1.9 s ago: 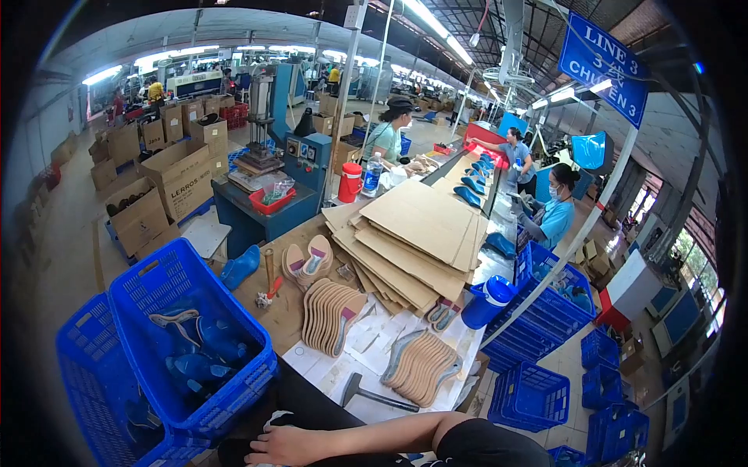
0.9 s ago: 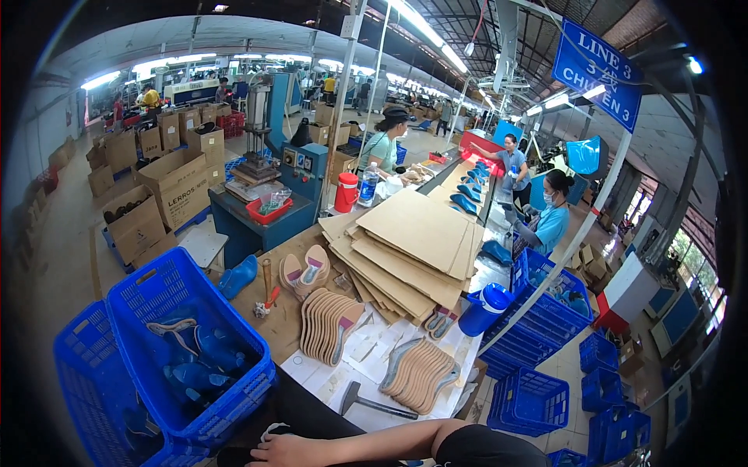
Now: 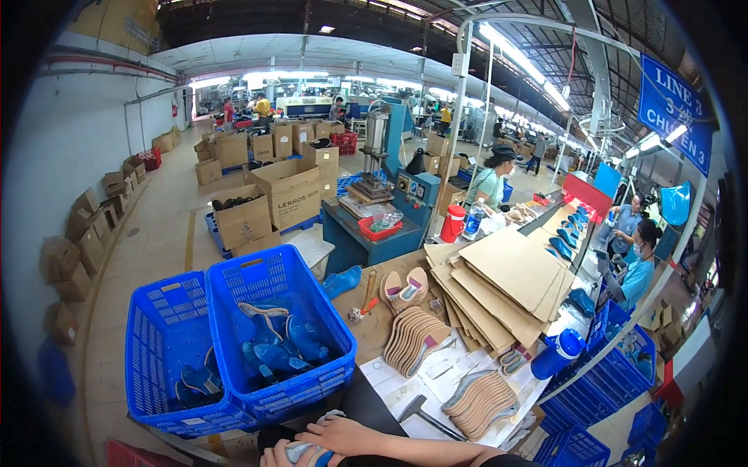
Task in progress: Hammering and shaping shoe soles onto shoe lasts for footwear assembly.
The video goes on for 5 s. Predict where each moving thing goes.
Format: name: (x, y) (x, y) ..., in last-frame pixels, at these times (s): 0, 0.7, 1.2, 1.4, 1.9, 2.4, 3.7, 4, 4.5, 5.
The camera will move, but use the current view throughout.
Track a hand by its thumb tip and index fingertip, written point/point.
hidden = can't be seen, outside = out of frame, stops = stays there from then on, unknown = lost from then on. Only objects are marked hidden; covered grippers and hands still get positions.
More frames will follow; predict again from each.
black hammer: (430, 419) (434, 423) (429, 416) (428, 426) (385, 435) (369, 434) (496, 417) (373, 444) (436, 451) (423, 432)
blue shoe last with insole: (306, 454) (312, 441) (310, 438) (314, 443) (342, 446) (352, 450) (354, 456) (355, 454) (356, 454) (342, 458)
left hand: outside/(317, 448) outside/(315, 449) outside/(317, 448) outside/(317, 448) outside/(321, 441) outside/(318, 446) outside/(320, 443) outside/(317, 442) outside/(316, 443) outside/(293, 433)
right hand: (328, 466)/(298, 434) (407, 429)/(423, 418) (416, 414)/(428, 410) (425, 408)/(420, 415) (377, 440)/(384, 435) (369, 439)/(379, 447) (509, 414)/(480, 404) (379, 457)/(383, 460) (405, 457)/(410, 455) (410, 429)/(419, 437)

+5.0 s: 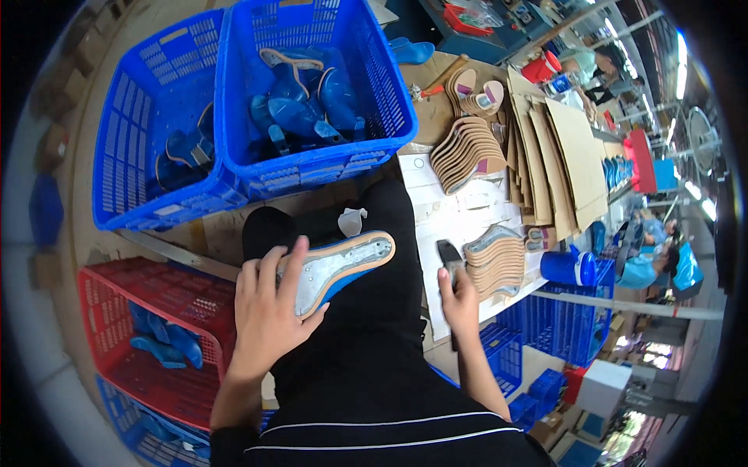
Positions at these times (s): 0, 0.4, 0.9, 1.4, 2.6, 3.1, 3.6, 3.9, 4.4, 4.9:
black hammer: (452, 280) (449, 236) (438, 236) stops
blue shoe last with insole: (334, 266) (312, 263) (295, 257) (292, 248) (166, 167) stops
blue shoe last: hidden hidden hidden hidden hidden (182, 346) (186, 337) (191, 328) (204, 300) (298, 278)
left hand: (315, 305)/(309, 247) (264, 299)/(240, 251) (246, 279)/(231, 259) (226, 215)/(215, 192) (131, 220)/(120, 216) (197, 322)/(197, 328) (190, 337)/(193, 315) (189, 302)/(192, 278) (249, 303)/(235, 266) (347, 277)/(336, 246)
right hand: (441, 271)/(443, 283) (449, 242)/(452, 237) (362, 279)/(376, 227) (358, 278)/(334, 309) (366, 251)/(372, 215) (352, 228)/(360, 247) (330, 237)/(336, 251) (328, 242)/(336, 257) (389, 223)/(337, 216) (465, 238)/(431, 214)

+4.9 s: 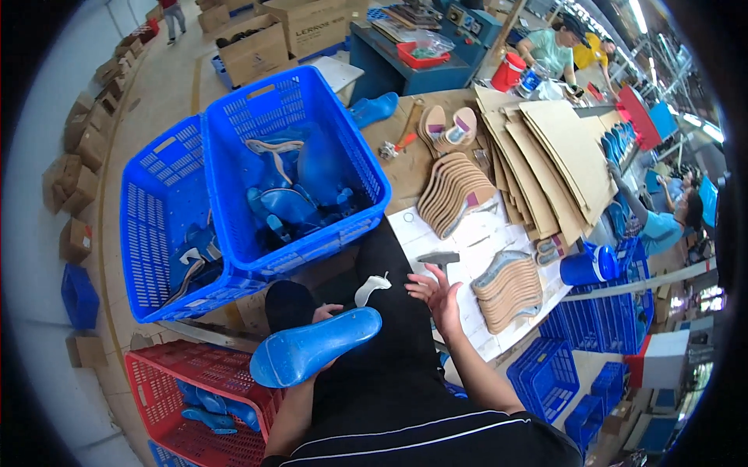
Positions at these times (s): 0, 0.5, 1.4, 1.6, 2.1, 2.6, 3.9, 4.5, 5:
blue shoe last: (313, 347) (305, 337) (316, 327) (315, 314) (317, 339) (316, 345) (328, 338) stops
grey insole with tan edge: hidden hidden (407, 243) (321, 340) (310, 331) (310, 341) (327, 332) stops
left hand: (356, 339)/(341, 315) (317, 313)/(334, 305) (306, 323)/(336, 301) (248, 347)/(272, 309) (272, 355)/(261, 321) (297, 371)/(279, 328) (307, 377)/(312, 344) stops
right hand: (460, 280)/(425, 264) (456, 226)/(462, 221) (447, 272)/(430, 275) (372, 322)/(367, 322) (364, 339)/(352, 304) (367, 339)/(353, 303) (377, 336)/(362, 303) (386, 310)/(366, 290) (381, 308)/(364, 292)

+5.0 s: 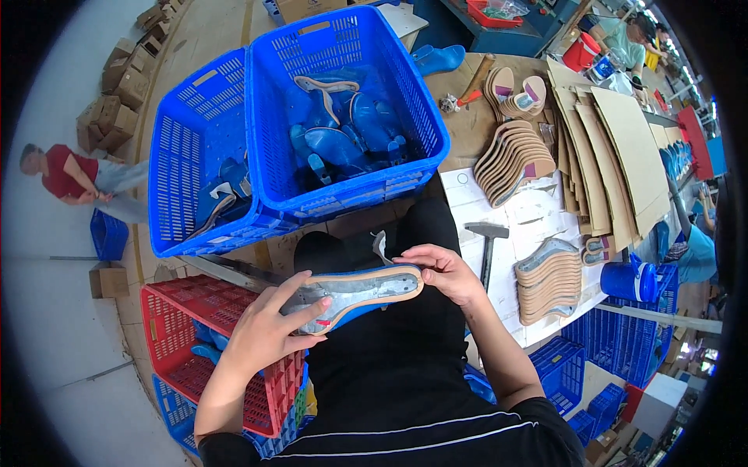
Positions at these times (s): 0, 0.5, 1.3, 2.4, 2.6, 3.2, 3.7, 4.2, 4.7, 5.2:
right hand: (419, 275)/(404, 253) (427, 275)/(404, 253) (368, 333)/(366, 317) (337, 329)/(333, 316) (337, 329)/(333, 316) (351, 289)/(353, 283) (438, 295)/(439, 281) (417, 273)/(403, 260) (424, 272)/(408, 254) (414, 293)/(410, 255)

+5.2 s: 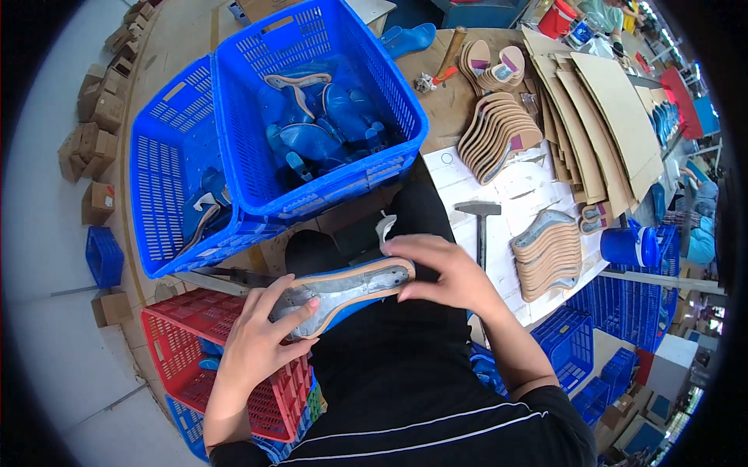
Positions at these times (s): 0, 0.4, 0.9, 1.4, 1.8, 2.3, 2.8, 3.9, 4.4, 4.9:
black hammer: (482, 237) (484, 239) (503, 245) (439, 303) (605, 349) (551, 299) (481, 288) (484, 240) stops
blue shoe last: (342, 295) (346, 293) (345, 297) (342, 297) (340, 295) (342, 294) (339, 294) (357, 278) (400, 315) hidden
grey insole with tan edge: (342, 288) (346, 286) (345, 290) (341, 290) (339, 290) (341, 288) (338, 288) (350, 268) hidden hidden
left hand: (313, 342)/(319, 308) (316, 340)/(324, 306) (314, 341)/(321, 305) (314, 339)/(321, 304) (313, 337)/(320, 305) (312, 333)/(322, 301) (316, 334)/(325, 302) (293, 310)/(291, 277) (206, 292)/(226, 264) (298, 213)/(310, 211)
right hand: (407, 284)/(399, 245) (478, 238)/(496, 231) (498, 232)/(498, 252) (426, 318)/(441, 306) (580, 404)/(569, 342) (526, 321)/(521, 309) (464, 300)/(471, 300) (383, 302)/(379, 252) (409, 284)/(368, 279) (428, 342)/(387, 296)

